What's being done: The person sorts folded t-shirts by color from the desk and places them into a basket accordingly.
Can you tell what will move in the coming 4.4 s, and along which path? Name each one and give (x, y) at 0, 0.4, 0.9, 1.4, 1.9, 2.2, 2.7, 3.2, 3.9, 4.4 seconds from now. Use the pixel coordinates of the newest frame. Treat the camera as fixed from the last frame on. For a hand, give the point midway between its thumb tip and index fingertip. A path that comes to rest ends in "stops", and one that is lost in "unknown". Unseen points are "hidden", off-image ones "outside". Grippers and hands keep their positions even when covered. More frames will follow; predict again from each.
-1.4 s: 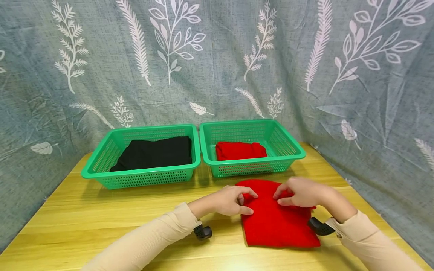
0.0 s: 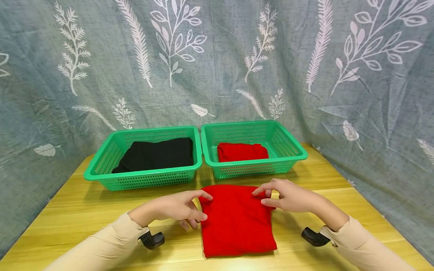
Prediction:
folded red t-shirt: (237, 220) (238, 220) (236, 221) (234, 220) (236, 213) (240, 206) (243, 191) (246, 168) (244, 147) (243, 141)
left hand: (216, 207) (222, 207) (227, 209) (229, 211) (230, 203) (231, 197) (233, 180) (233, 160) (231, 140) (232, 133)
right hand: (260, 197) (262, 204) (256, 206) (254, 204) (257, 196) (261, 191) (267, 176) (269, 156) (264, 135) (263, 128)

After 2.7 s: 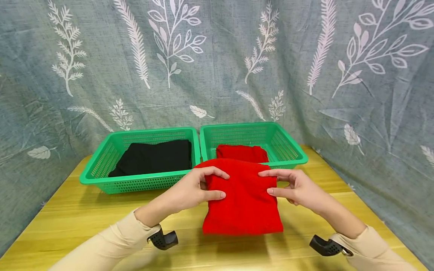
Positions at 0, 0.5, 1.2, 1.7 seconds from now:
folded red t-shirt: (241, 196) (245, 173) (243, 151) (243, 144)
left hand: (232, 186) (232, 165) (230, 144) (231, 136)
right hand: (267, 181) (269, 160) (264, 138) (263, 130)

